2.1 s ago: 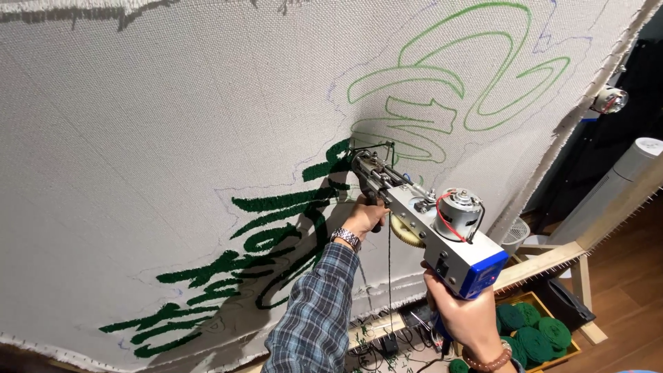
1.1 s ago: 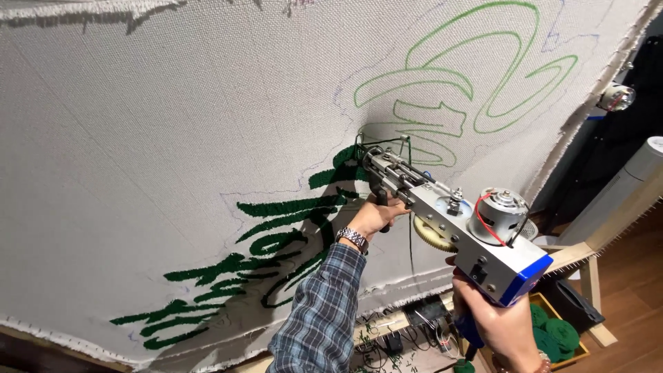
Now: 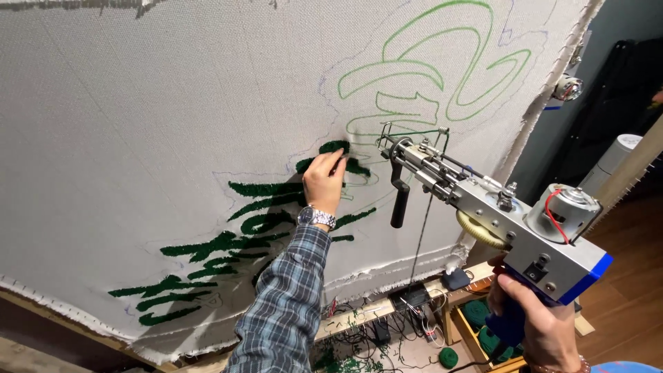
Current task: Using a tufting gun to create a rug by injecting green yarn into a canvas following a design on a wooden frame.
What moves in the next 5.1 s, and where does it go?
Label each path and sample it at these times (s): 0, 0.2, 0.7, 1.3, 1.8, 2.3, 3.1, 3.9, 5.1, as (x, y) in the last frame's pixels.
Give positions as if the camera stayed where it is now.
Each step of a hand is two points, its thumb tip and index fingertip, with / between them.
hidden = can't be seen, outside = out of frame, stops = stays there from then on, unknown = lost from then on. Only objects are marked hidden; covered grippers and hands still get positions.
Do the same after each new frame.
silver and blue tufting gun: (504, 227) (506, 224) (489, 229) (472, 232) (460, 219) (435, 207) (419, 203) (426, 194) (495, 224)
left hand: (344, 158)/(342, 150) (342, 157)/(345, 151) (356, 177)/(354, 183) (411, 217)/(413, 220) (409, 210)/(407, 214) (396, 198)/(394, 193) (382, 189)/(378, 188) (384, 179)/(383, 176) (423, 215)/(428, 207)
right hand: (501, 275)/(502, 268) (501, 275)/(506, 265) (491, 279)/(498, 275) (475, 279)/(484, 281) (462, 265)/(462, 268) (428, 254)/(440, 239) (409, 244)/(424, 231) (412, 236)/(420, 223) (497, 277)/(498, 276)

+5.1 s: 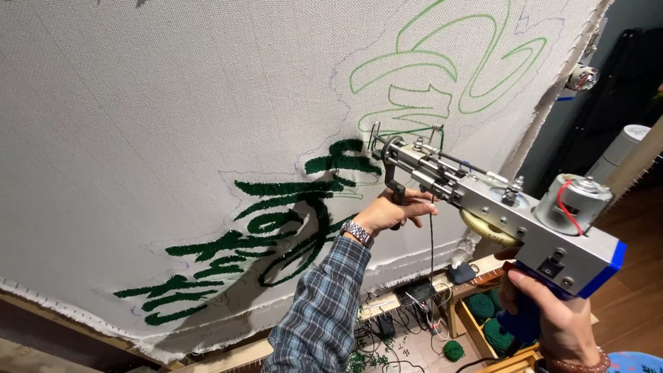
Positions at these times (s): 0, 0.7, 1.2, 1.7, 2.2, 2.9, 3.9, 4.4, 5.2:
silver and blue tufting gun: (508, 217) (482, 217) (466, 203) (427, 202) (434, 195) (456, 204) (486, 228) (469, 213) (432, 195)
left hand: (432, 208)/(436, 200) (424, 214)/(423, 221) (416, 202)/(419, 200) (388, 188)/(380, 200) (391, 177)/(390, 176) (406, 184)/(400, 188) (426, 215)/(429, 218) (420, 206)/(419, 207) (390, 177)/(387, 182)
right hand: (512, 272)/(512, 270) (487, 264)/(490, 262) (469, 247)/(470, 244) (416, 247)/(427, 227) (423, 238)/(430, 222) (452, 249)/(458, 234) (490, 275)/(496, 278) (474, 255)/(471, 254) (428, 239)/(436, 227)

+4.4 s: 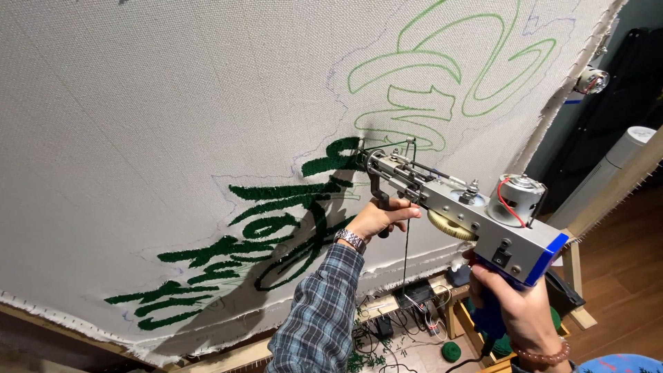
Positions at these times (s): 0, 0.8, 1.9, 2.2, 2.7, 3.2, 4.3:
silver and blue tufting gun: (471, 222) (432, 201) (494, 214) (522, 224) (491, 230) (474, 212) (438, 202)
left hand: (419, 213)/(419, 214) (390, 180)/(386, 185) (418, 207)/(428, 201) (441, 210)/(445, 215) (425, 221)/(430, 222) (415, 204)/(419, 205) (390, 180)/(376, 196)
right hand: (476, 267)/(472, 265) (428, 247)/(436, 234) (508, 269)/(508, 261) (537, 282)/(530, 266) (504, 281)/(509, 281) (481, 258)/(484, 253) (430, 249)/(438, 240)

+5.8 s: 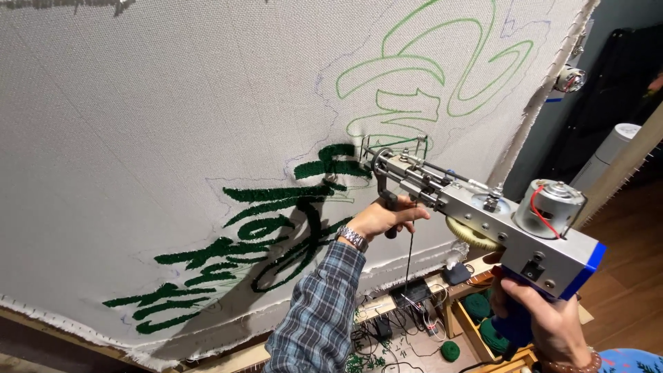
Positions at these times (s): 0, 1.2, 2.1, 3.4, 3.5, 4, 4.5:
silver and blue tufting gun: (493, 225) (436, 200) (428, 190) (488, 223) (483, 223) (469, 213) (439, 197)
left hand: (424, 213)/(423, 218) (388, 187)/(378, 191) (380, 174)/(379, 174) (424, 209)/(414, 221) (421, 212)/(425, 216) (415, 206)/(417, 210) (396, 186)/(387, 200)
right hand: (503, 281)/(506, 275) (437, 245)/(441, 239) (424, 230)/(427, 224) (503, 277)/(507, 268) (498, 276)/(502, 264) (484, 259)/(485, 251) (444, 242)/(448, 229)

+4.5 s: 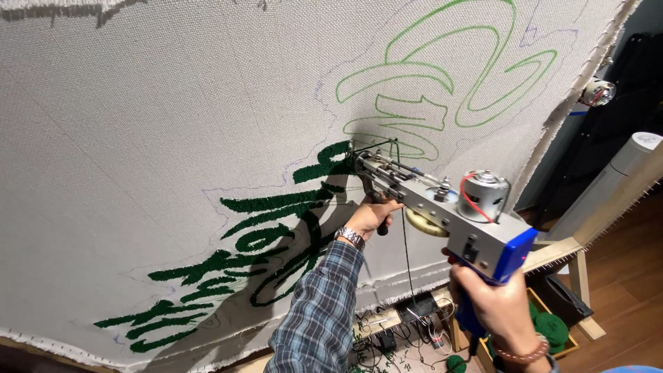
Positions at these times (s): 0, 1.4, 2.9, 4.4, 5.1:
silver and blue tufting gun: (450, 217) (477, 223) (535, 258) (542, 261) (542, 262)
left hand: (403, 202)/(394, 217) (414, 203)/(398, 197) (354, 171)/(355, 171) (357, 179)/(356, 179) (354, 178)/(349, 171)
right hand: (456, 270)/(460, 255) (489, 272)/(482, 261) (548, 320)/(554, 291) (555, 329)/(559, 307) (557, 328)/(561, 304)

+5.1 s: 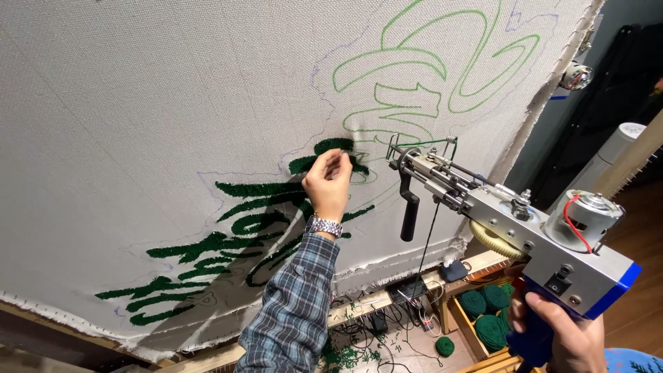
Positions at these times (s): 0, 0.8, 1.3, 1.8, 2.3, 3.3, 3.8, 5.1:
silver and blue tufting gun: (520, 234) (513, 238) (494, 242) (488, 242) (474, 265) (456, 234) (428, 202) (493, 222)
left hand: (345, 157)/(341, 151) (383, 194)/(383, 182) (420, 221)/(426, 225) (417, 222)/(414, 221) (404, 222)/(400, 222) (396, 202)/(389, 207) (384, 181)/(386, 189) (420, 207)/(424, 209)
right hand: (531, 293)/(536, 273) (527, 298)/(527, 270) (513, 298)/(514, 276) (506, 311)/(495, 292) (466, 314)/(489, 283) (445, 275)/(461, 259) (415, 238)/(420, 231) (492, 272)/(501, 274)

